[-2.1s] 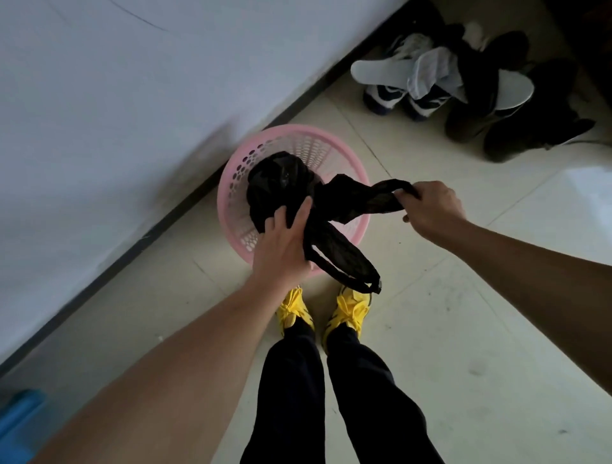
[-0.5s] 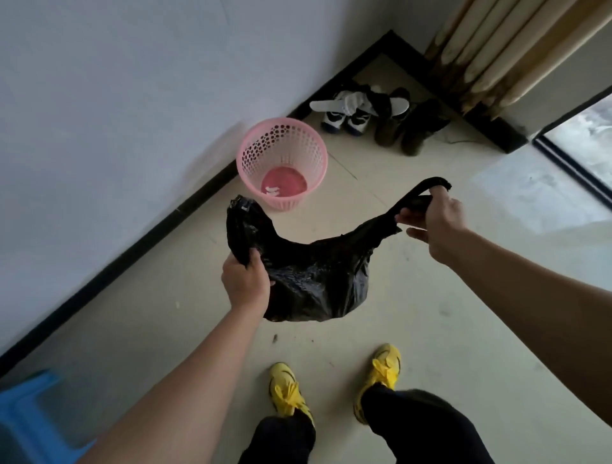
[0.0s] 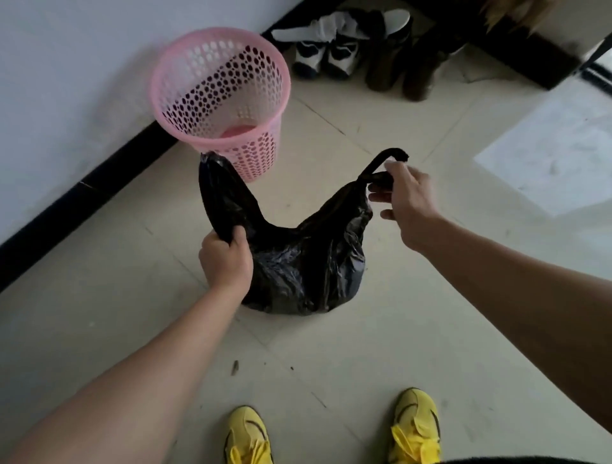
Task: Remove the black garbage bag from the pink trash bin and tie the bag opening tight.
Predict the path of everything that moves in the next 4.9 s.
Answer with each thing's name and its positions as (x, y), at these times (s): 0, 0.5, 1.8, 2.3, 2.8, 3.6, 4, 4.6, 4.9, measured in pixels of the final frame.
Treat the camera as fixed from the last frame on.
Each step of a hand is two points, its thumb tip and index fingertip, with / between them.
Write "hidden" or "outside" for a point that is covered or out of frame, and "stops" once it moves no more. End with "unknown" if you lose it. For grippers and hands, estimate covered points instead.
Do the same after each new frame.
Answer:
black garbage bag: (301, 263) (289, 263) (298, 261) (299, 260) (301, 272) (304, 281) (304, 281) (303, 280) (304, 274)
left hand: (236, 225)/(239, 242) (228, 177)/(240, 180) (258, 217)/(261, 211) (262, 233)/(263, 221) (258, 214)/(264, 226) (287, 243)/(298, 226) (290, 250)/(294, 244) (300, 258)/(301, 248) (282, 234)/(284, 230)
right hand: (385, 166)/(378, 176) (299, 217)/(326, 186) (322, 216)/(317, 220) (336, 205)/(317, 201) (339, 212)/(329, 214) (317, 212)/(307, 226) (325, 216)/(315, 227) (327, 218)/(323, 224) (331, 209)/(311, 209)

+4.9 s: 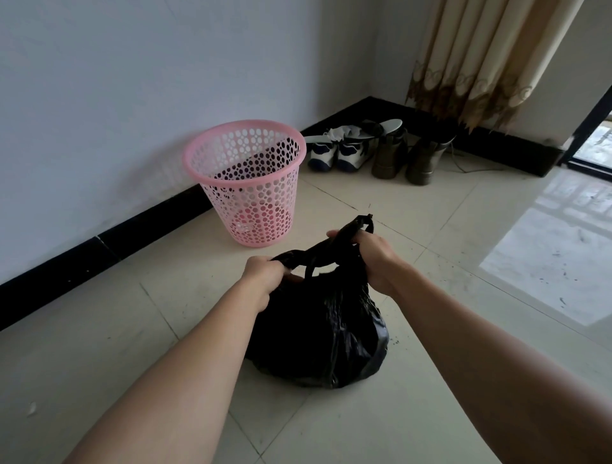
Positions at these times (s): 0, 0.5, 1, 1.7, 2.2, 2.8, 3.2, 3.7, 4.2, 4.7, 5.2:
black garbage bag: (318, 325) (314, 313) (316, 320) (305, 320) (289, 304) (317, 328) (316, 339) (304, 329) (312, 331) (303, 326) (305, 332)
left hand: (292, 272)/(294, 270) (258, 249)/(245, 256) (214, 289)/(209, 284) (267, 260)/(263, 262) (250, 257)/(249, 255) (292, 221)/(287, 217) (260, 234)/(260, 237) (263, 253)/(264, 246) (300, 290)/(302, 288) (310, 293)/(313, 287) (298, 268)/(292, 273)
right hand: (348, 237)/(326, 238) (384, 243)/(372, 235) (431, 275)/(424, 273) (339, 269)/(339, 270) (336, 221)/(324, 222) (295, 289)/(331, 293) (309, 283)/(320, 284) (323, 265)/(325, 278) (332, 248)/(325, 265) (352, 258)/(348, 259) (326, 279)/(337, 282)

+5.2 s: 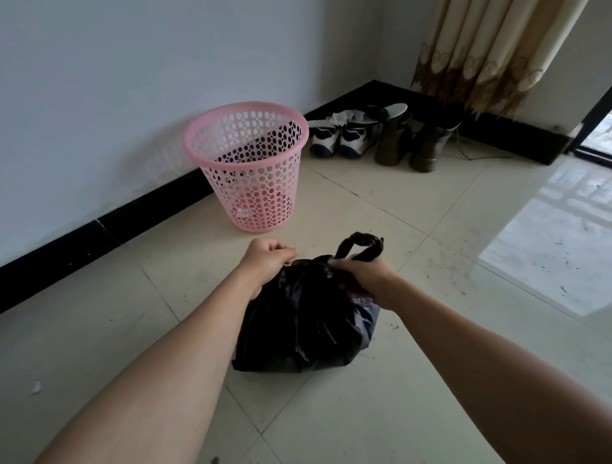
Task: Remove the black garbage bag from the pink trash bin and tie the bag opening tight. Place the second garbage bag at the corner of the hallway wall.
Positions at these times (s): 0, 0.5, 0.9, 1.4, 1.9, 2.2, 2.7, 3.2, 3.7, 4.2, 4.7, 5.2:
black garbage bag: (306, 316) (320, 328) (314, 333) (330, 332) (327, 314) (323, 309) (331, 277) hidden hidden hidden hidden hidden
left hand: (299, 252)/(294, 258) (341, 285)/(334, 278) (307, 269)/(313, 271) (311, 258)/(314, 260) (282, 258)/(279, 256) (269, 281)/(270, 283) (247, 389)/(251, 392) unknown
right hand: (328, 264)/(339, 268) (363, 246)/(354, 268) (366, 249)/(356, 254) (377, 232)/(372, 235) (387, 234)/(385, 240) (368, 248)/(369, 255) (405, 296)/(418, 318) unknown

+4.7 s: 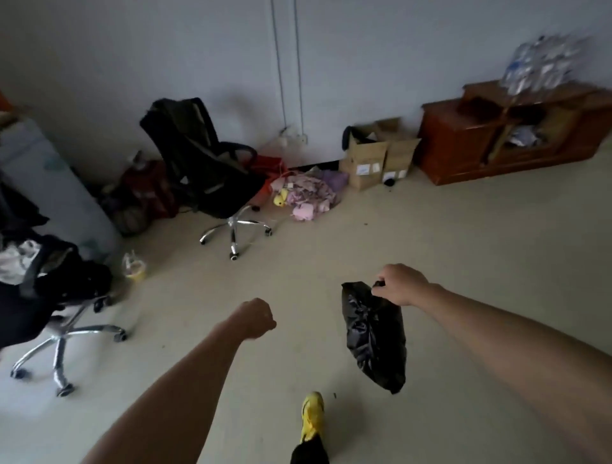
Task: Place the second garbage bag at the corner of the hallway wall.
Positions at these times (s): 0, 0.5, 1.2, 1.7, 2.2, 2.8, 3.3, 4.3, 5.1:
black garbage bag: (374, 335) (441, 283) (559, 236) (601, 202) outside outside outside outside outside
left hand: (274, 320)/(270, 320) (389, 190)/(385, 191) (518, 135)/(513, 137) (590, 97)/(582, 101) outside outside outside outside outside
right hand: (376, 290)/(392, 290) (486, 199)/(495, 208) (605, 147)/outside outside outside outside outside outside outside

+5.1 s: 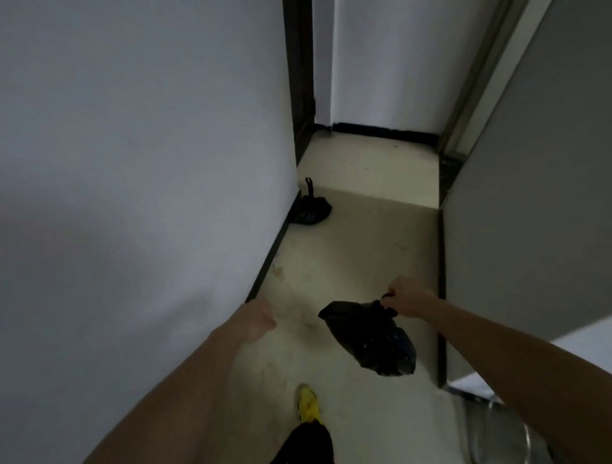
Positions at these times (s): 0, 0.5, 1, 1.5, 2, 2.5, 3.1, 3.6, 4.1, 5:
black garbage bag: (370, 337) (342, 252) (317, 229) (305, 237) (307, 244) (307, 244) (307, 244) hidden hidden hidden
left hand: (275, 324)/(273, 327) (277, 199)/(273, 204) (281, 183)/(280, 189) (283, 211)/(283, 215) (284, 207)/(283, 212) (288, 189)/(287, 193) (284, 284)/(280, 294) outside outside unknown
right hand: (383, 302)/(394, 308) (336, 189)/(344, 189) (314, 175)/(316, 176) (305, 200)/(305, 203) (307, 198)/(307, 200) (314, 183)/(314, 187) (267, 224)/(264, 227) outside unknown

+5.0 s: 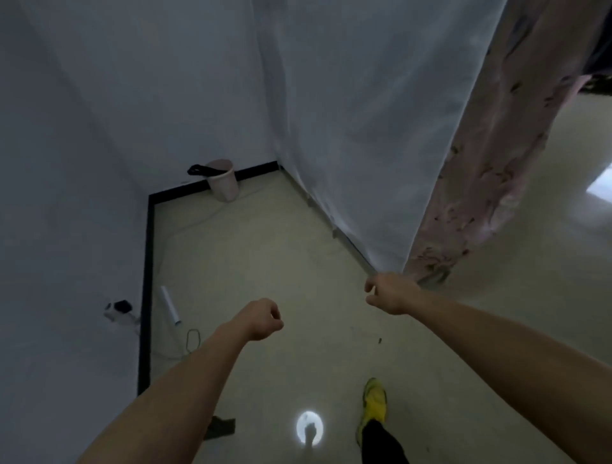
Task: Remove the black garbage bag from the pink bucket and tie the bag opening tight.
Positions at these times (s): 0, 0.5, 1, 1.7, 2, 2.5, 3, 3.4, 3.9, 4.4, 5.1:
black garbage bag: (210, 171) (210, 171) (210, 171) (210, 171) (210, 171) (210, 171) (210, 169) (213, 173) (208, 157) (204, 145) (217, 185)
left hand: (282, 323)/(277, 323) (241, 206)/(238, 210) (192, 160)/(191, 163) (173, 127)/(172, 129) (163, 134)/(163, 138) (164, 145)/(165, 148) (185, 168)/(186, 171) (191, 170)/(192, 168) (192, 149)/(191, 149) (177, 135)/(179, 137) (190, 168)/(190, 169)
right hand: (367, 296)/(367, 288) (292, 183)/(292, 183) (237, 142)/(239, 143) (209, 121)/(212, 124) (194, 124)/(197, 127) (187, 140)/(190, 142) (200, 169)/(199, 166) (215, 169)/(218, 170) (218, 147)/(219, 147) (216, 137)/(218, 141) (229, 169)/(228, 172)

